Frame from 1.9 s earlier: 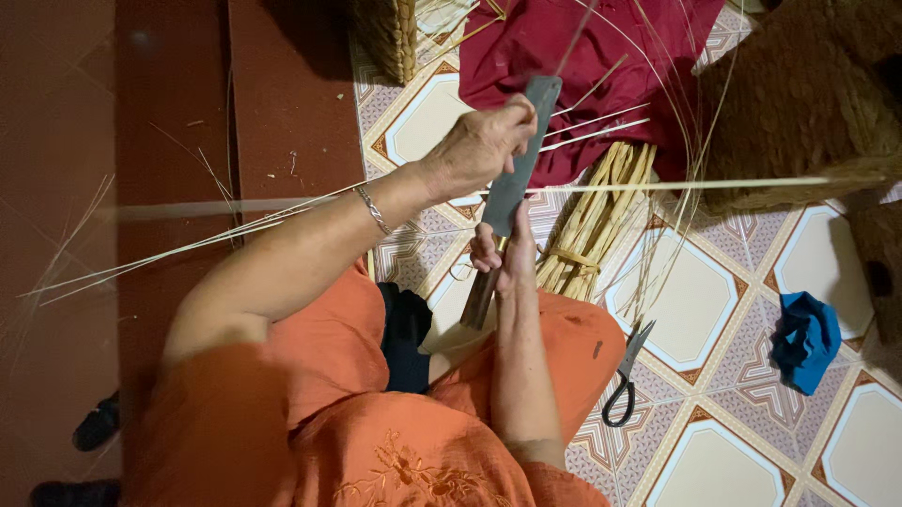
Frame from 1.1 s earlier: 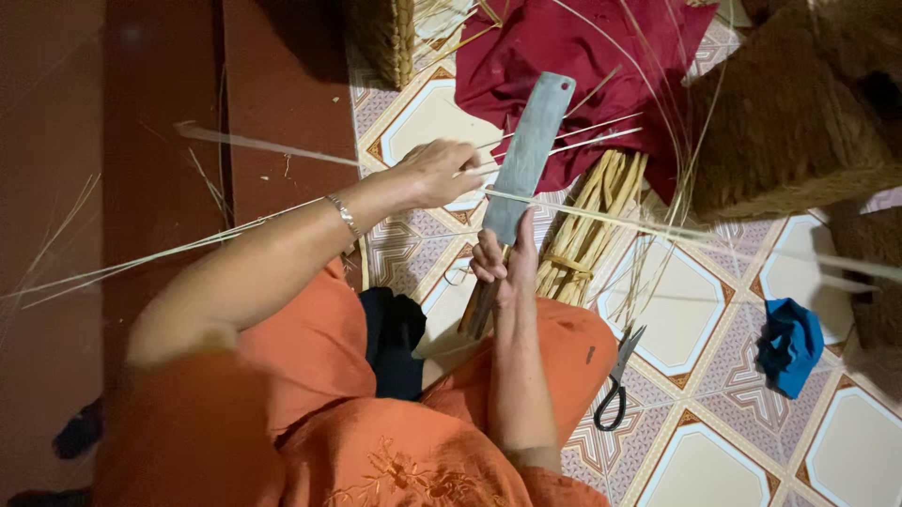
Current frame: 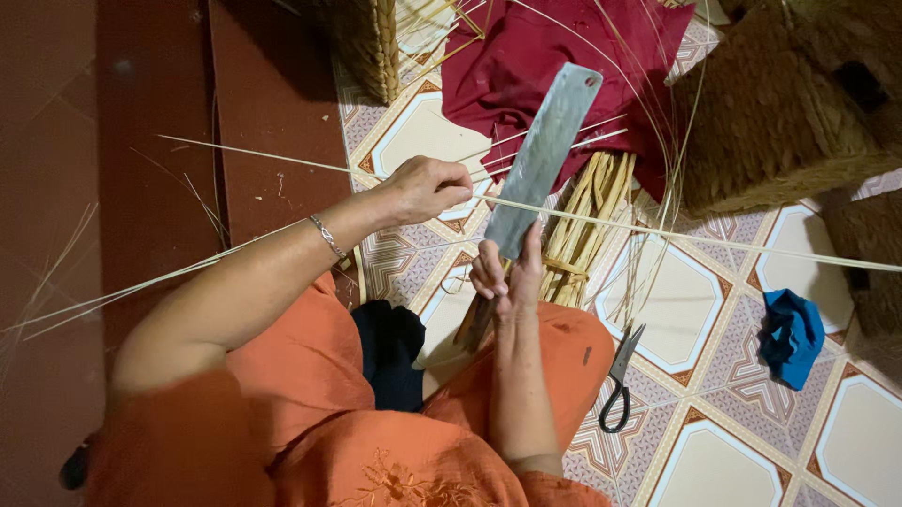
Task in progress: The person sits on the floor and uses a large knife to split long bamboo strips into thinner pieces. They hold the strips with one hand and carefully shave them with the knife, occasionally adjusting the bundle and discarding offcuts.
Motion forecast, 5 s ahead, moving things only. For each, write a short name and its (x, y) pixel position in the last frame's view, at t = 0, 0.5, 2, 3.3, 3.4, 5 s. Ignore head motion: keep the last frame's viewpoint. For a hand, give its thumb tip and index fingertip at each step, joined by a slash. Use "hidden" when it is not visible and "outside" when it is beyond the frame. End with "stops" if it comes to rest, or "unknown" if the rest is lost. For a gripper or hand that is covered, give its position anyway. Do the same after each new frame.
large cleaver knife: (524, 197) (618, 198) (587, 219) (471, 231) (467, 231) (437, 255)
long bamboo strip: (479, 196) (463, 203) (605, 184) (395, 78) (394, 78) (315, 145)
thin bamboo offcut strip: (691, 237) (682, 208) (805, 183) (586, 297) stops
left hand: (468, 193)/(464, 193) (455, 207)/(456, 201) (595, 190)/(589, 188) (408, 87)/(426, 96) (408, 89)/(426, 97) (300, 63)/(311, 60)
right hand: (544, 219)/(485, 211) (640, 230)/(579, 209) (602, 238)/(559, 234) (485, 227)/(458, 254) (481, 226)/(455, 257) (449, 245)/(432, 269)

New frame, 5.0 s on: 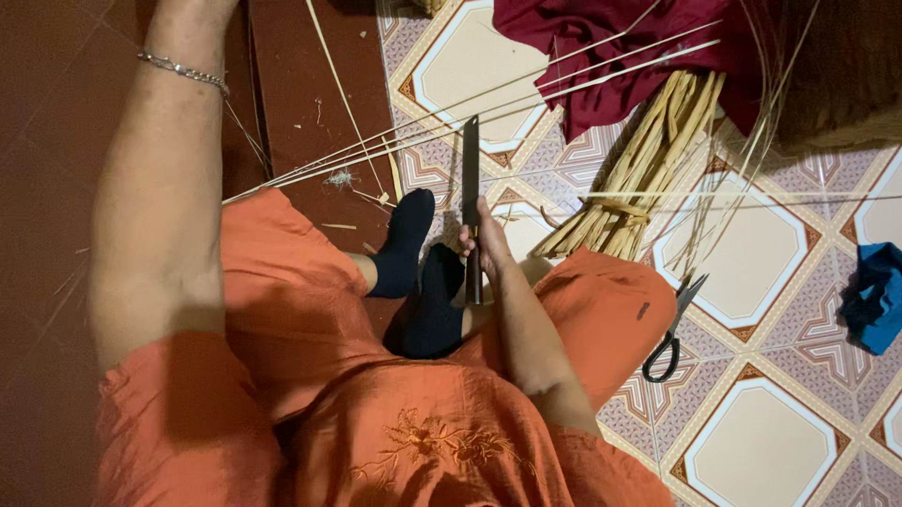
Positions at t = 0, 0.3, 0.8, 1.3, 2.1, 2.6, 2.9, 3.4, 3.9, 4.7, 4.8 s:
large cleaver knife: (471, 206) (472, 206) (497, 187) (588, 166) (492, 128) (459, 139) (513, 135) (634, 144) (566, 130) (670, 182) (692, 201)
long bamboo strip: (338, 85) (306, 59) (243, 8) (484, 89) (512, 136) (520, 148) (531, 148) (511, 127) (492, 136) (558, 140) (564, 143)
left hand: outside (378, 41)/(388, 40) (402, 27)/(411, 28) (443, 102)/(449, 97) (435, 149)/(439, 147) (450, 156)/(462, 142) (477, 153)/(482, 151) (487, 128)/(488, 131) (480, 139)/(482, 146) (547, 141)/(546, 147) (548, 143)/(545, 148)
right hand: (484, 196)/(465, 220) (484, 198)/(464, 218) (506, 191)/(489, 197) (577, 185)/(570, 180) (506, 162)/(504, 125) (482, 178)/(488, 139) (518, 172)/(524, 153) (628, 184)/(640, 167) (565, 167)/(581, 154) (659, 214)/(677, 205) (679, 229)/(695, 223)

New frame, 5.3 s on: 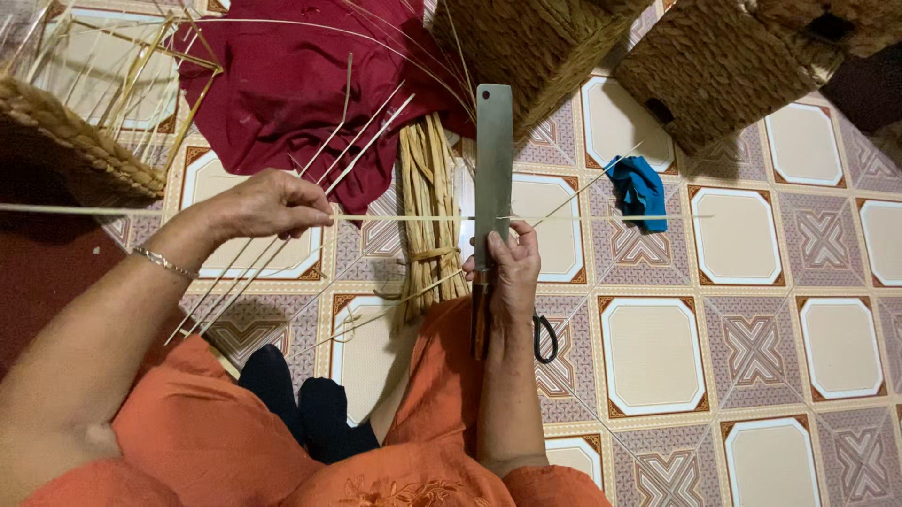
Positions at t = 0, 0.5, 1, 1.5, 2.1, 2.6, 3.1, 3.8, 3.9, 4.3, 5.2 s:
large cleaver knife: (490, 217) (495, 216) (461, 219) (455, 221) (457, 221) (498, 227) (415, 230) (437, 227) (429, 234) (405, 268) (419, 263)
long bamboo strip: (335, 217) (323, 222) (269, 254) (259, 251) (234, 255) (205, 255) (200, 272) (172, 263) (173, 274) (139, 283) (90, 285)
left hand: (332, 220)/(328, 224) (323, 224)/(326, 223) (345, 251)/(342, 257) (298, 250)/(309, 240) (339, 249)/(343, 248) (323, 228)/(326, 230) (332, 247)/(345, 247) (312, 232)/(318, 239) (317, 239)/(324, 246) (362, 231)/(362, 231) (348, 223)/(346, 228)
right hand: (493, 235)/(506, 220) (496, 230)/(506, 218) (464, 234)/(473, 220) (453, 237)/(465, 223) (456, 238)/(464, 222) (495, 236)/(490, 216) (419, 248)/(423, 230) (438, 254)/(450, 216) (428, 257)/(436, 221) (410, 265)/(407, 224) (445, 249)/(405, 277)

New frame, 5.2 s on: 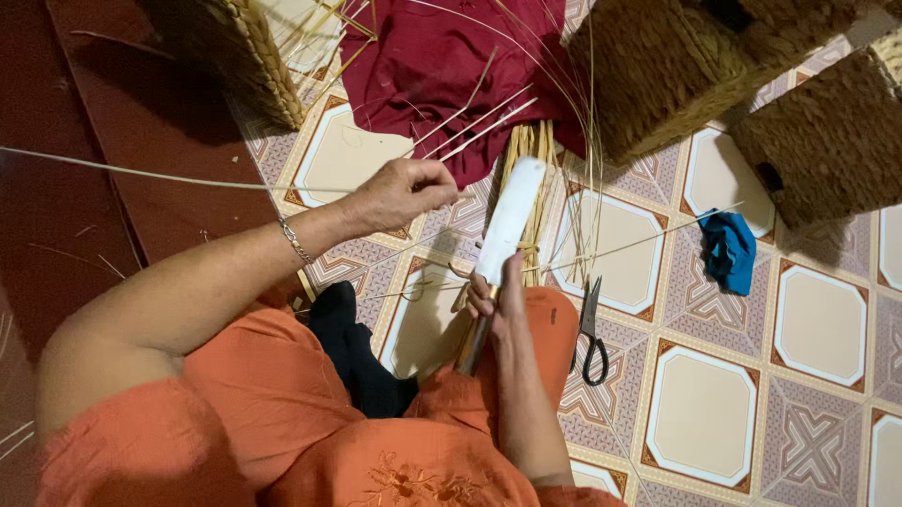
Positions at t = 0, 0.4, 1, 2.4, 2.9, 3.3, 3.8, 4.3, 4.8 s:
large cleaver knife: (496, 256) (532, 230) (528, 232) stops
long bamboo strip: (233, 184) (235, 184) (264, 184) (261, 189) (261, 196) (261, 198) (258, 201) (258, 190) (261, 178)
left hand: (455, 197)/(450, 201) (471, 226)/(471, 229) (475, 241)/(471, 239) (480, 247)/(470, 249) (483, 246)/(469, 251) (482, 247)/(471, 250) (484, 250)/(471, 252) (481, 258)/(465, 257) (479, 258)/(461, 257)
right hand: (525, 250)/(479, 265) (550, 258)/(492, 230) (544, 268)/(485, 246) (537, 268)/(482, 247) (541, 269)/(486, 246) (542, 272)/(486, 250) (539, 276)/(479, 266) stops

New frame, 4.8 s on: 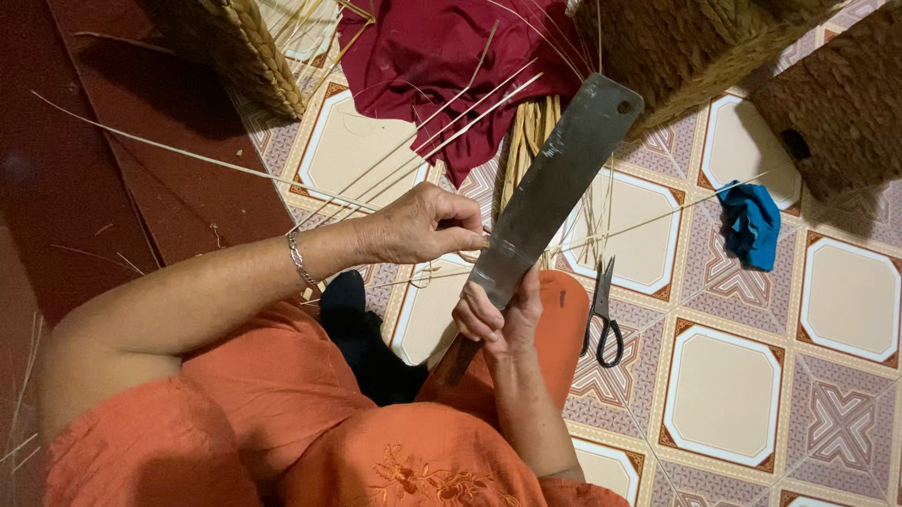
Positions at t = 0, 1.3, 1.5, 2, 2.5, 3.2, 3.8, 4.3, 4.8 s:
large cleaver knife: (530, 223) (526, 220) (527, 217) (531, 220) (528, 222) (536, 221) (526, 219) (544, 230) (565, 230)
long bamboo strip: (257, 173) (248, 172) (249, 190) (250, 194) (251, 194) (262, 206) (270, 211) (288, 230) (299, 254)
left hand: (483, 246)/(465, 245) (480, 240)/(461, 242) (479, 237)/(462, 242) (480, 241)/(459, 248) (480, 242)/(461, 247) (478, 241)/(460, 252) (482, 244)/(470, 250) (491, 245)/(476, 249) (517, 244)/(509, 249)
right hand: (543, 262)/(478, 255) (543, 249)/(480, 246) (542, 253)/(479, 248) (552, 252)/(481, 243) (546, 249)/(484, 250) (556, 250)/(479, 247) (543, 251)/(483, 254) (566, 247)/(502, 250) (583, 248)/(530, 260)

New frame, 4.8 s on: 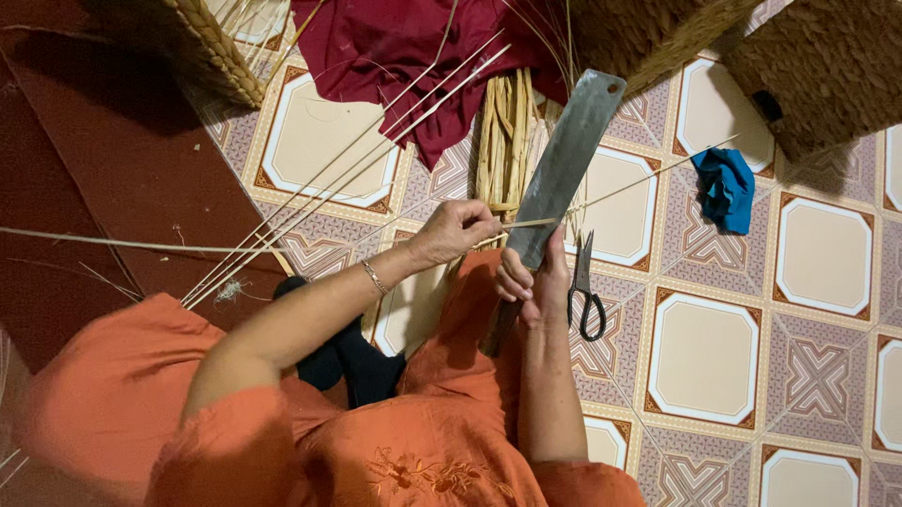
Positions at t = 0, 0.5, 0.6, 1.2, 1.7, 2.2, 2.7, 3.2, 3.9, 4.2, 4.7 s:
large cleaver knife: (547, 208) (586, 216) (584, 216) (623, 220) (572, 215) (564, 204) (557, 199) (596, 197) (590, 200) (519, 210) (479, 219)
long bamboo strip: (275, 251) (304, 260) (306, 261) (318, 270) (299, 269) (292, 257) (297, 259) (290, 264) (277, 260) (267, 267) (298, 265)
left hand: (500, 226)/(492, 231) (537, 232)/(533, 236) (538, 232)/(534, 234) (535, 259)/(537, 259) (523, 234)/(515, 242) (524, 219)/(510, 228) (521, 219)/(513, 236) (425, 200)/(422, 207) (348, 186)/(349, 196) (375, 181)/(377, 193) (393, 167)/(419, 190)
right hand: (566, 226)/(513, 241) (606, 233)/(554, 256) (605, 238)/(553, 267) (640, 254)/(584, 271) (593, 250)/(548, 250) (584, 235)/(536, 246) (582, 228)/(532, 244) (620, 215)/(565, 225) (616, 214)/(561, 213) (536, 226)/(491, 244) (499, 225)/(469, 243)

